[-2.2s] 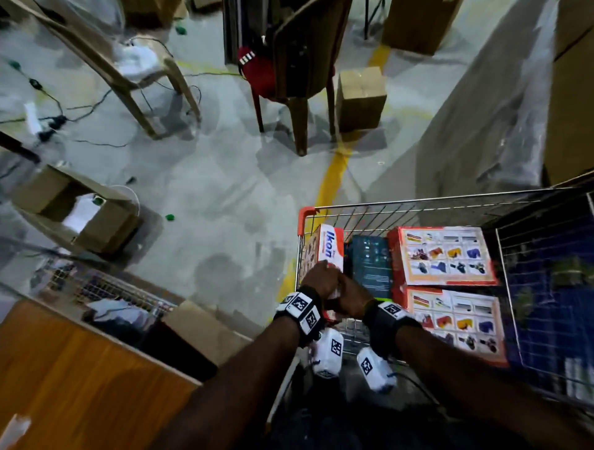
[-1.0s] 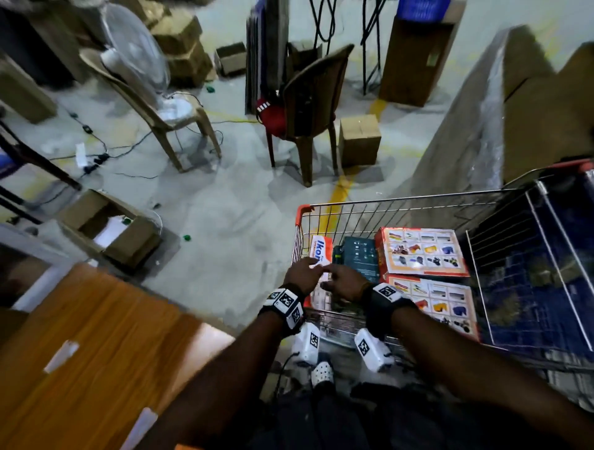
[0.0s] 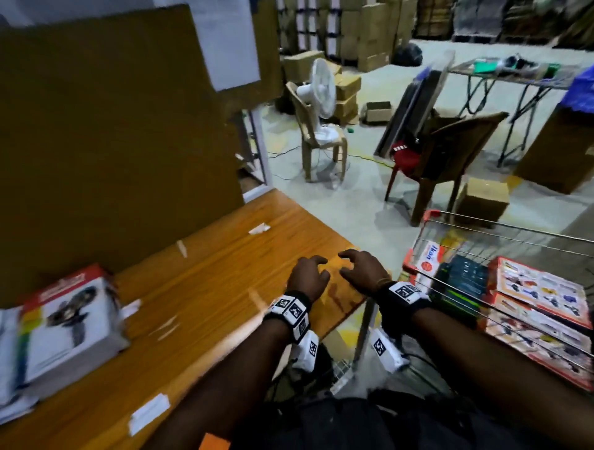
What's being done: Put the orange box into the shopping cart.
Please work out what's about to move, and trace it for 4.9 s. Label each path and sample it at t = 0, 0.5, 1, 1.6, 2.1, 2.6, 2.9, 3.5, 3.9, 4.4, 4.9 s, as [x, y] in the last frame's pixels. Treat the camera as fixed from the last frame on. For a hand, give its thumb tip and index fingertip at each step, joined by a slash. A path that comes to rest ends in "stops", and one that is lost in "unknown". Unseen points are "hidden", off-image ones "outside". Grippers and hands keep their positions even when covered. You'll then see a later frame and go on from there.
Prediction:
orange and white Khyati box: [70, 327] [70, 327] [67, 318] [151, 272] [333, 237] [475, 261] [506, 256] [485, 268] [457, 271] [461, 281] [459, 279]
left hand: [325, 273]/[325, 262] [147, 285]/[133, 269] [79, 324]/[42, 311] [152, 285]/[134, 271] [339, 258]/[323, 235] [492, 283]/[469, 251] [528, 272]/[500, 246] [484, 263]/[479, 250] [460, 270]/[452, 253] [462, 276]/[453, 263] [471, 255]/[459, 243]
right hand: [340, 272]/[339, 255] [170, 296]/[181, 278] [75, 335]/[97, 311] [163, 283]/[191, 268] [344, 259]/[366, 232] [489, 277]/[518, 266] [518, 266]/[542, 262] [497, 269]/[521, 269] [470, 280]/[472, 277] [472, 282]/[478, 281] [475, 264]/[476, 263]

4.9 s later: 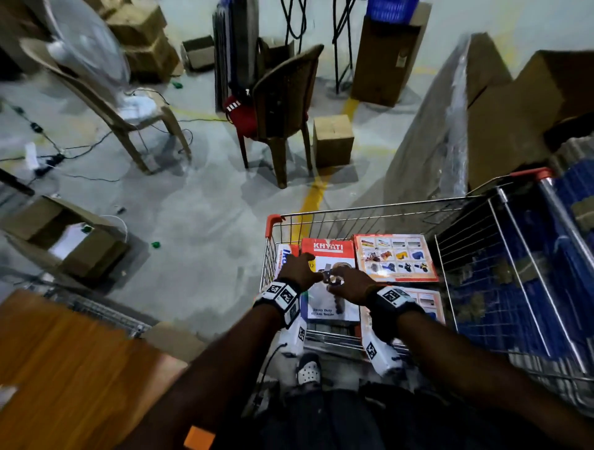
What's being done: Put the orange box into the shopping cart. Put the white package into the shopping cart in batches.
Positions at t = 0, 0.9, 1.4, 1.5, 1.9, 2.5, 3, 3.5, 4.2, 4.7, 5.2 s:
left hand: [324, 276]/[310, 258] [219, 429]/[204, 397] outside outside unknown
right hand: [330, 287]/[332, 278] [231, 426]/[230, 388] outside outside outside unknown

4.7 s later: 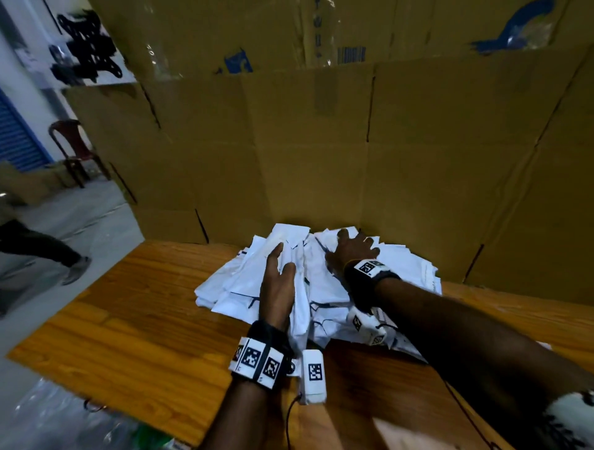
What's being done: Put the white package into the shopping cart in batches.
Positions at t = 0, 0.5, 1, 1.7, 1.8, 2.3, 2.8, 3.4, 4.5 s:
white package: [299, 292] [406, 349] outside hidden hidden hidden hidden hidden hidden
white package: [332, 249] [497, 312] hidden hidden hidden hidden hidden hidden hidden
left hand: [294, 260]/[284, 241] [405, 307]/[406, 277] outside unknown
right hand: [325, 253]/[342, 234] [485, 327]/[490, 292] unknown

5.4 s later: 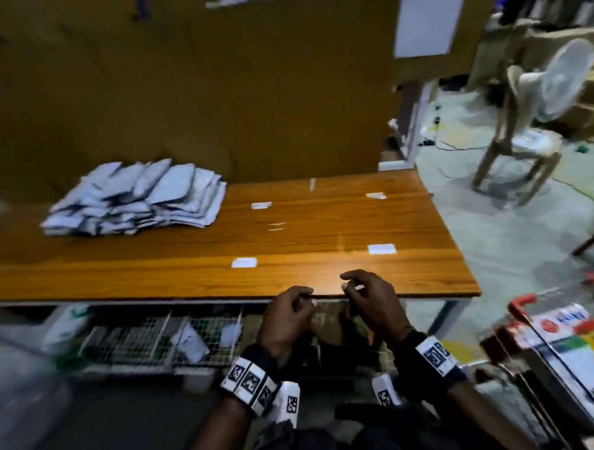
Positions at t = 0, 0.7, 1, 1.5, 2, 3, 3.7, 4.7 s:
white package: [151, 177] [151, 177] [151, 177] [151, 177] [146, 171] [145, 169] [153, 179] [177, 184]
white package: [173, 184] [173, 184] [173, 184] [173, 184] [167, 184] [169, 182] [177, 202] [210, 203]
left hand: [316, 302]/[317, 293] [196, 251]/[193, 243] [171, 219]/[162, 210] [147, 168]/[140, 163] [149, 177]/[141, 170] [147, 176]/[137, 161] [155, 188]/[148, 173] [174, 185]/[174, 164]
right hand: [343, 286]/[340, 279] [213, 235]/[212, 227] [194, 214]/[197, 207] [158, 181]/[165, 171] [146, 182]/[171, 177] [154, 182]/[172, 172] [151, 192]/[175, 192] [194, 195]/[211, 179]

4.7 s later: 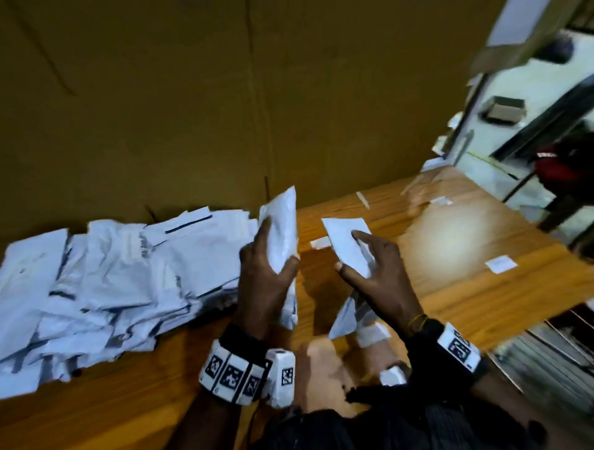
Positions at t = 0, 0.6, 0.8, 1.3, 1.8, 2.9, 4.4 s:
white package: [282, 251] outside outside outside outside outside outside
white package: [353, 269] outside outside outside outside outside outside
left hand: [298, 257]/[269, 218] outside outside outside outside outside [591, 380]/[560, 360]
right hand: [341, 266]/[354, 234] outside outside outside outside outside outside

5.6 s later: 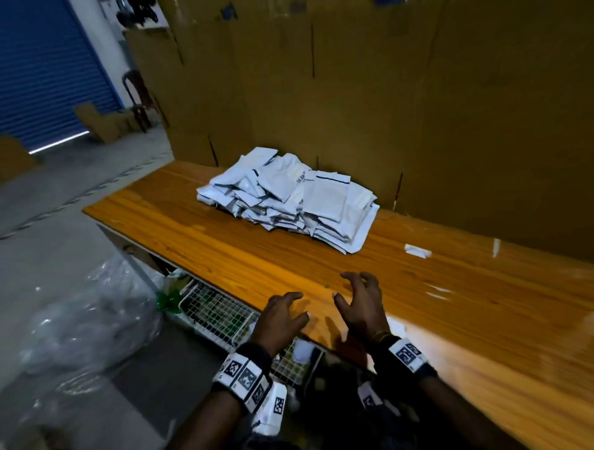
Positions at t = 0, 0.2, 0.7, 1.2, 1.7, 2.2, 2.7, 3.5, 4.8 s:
white package with printed text: [282, 176] [282, 176] [282, 176] [282, 176] [284, 169] [294, 154] [360, 243] outside outside
white package with black stripe: [326, 195] [326, 195] [326, 195] [326, 195] [323, 187] [347, 196] [403, 289] outside hidden
left hand: [307, 310]/[301, 288] [311, 278]/[304, 259] [315, 217]/[311, 200] [296, 187]/[296, 169] [291, 183]/[292, 166] [302, 166]/[301, 147] [368, 253]/[379, 232] outside/[553, 442] outside
right hand: [334, 293]/[341, 273] [339, 270]/[346, 253] [335, 225]/[345, 214] [304, 191]/[325, 182] [314, 197]/[333, 191] [338, 203]/[357, 196] [387, 288]/[419, 296] outside unknown

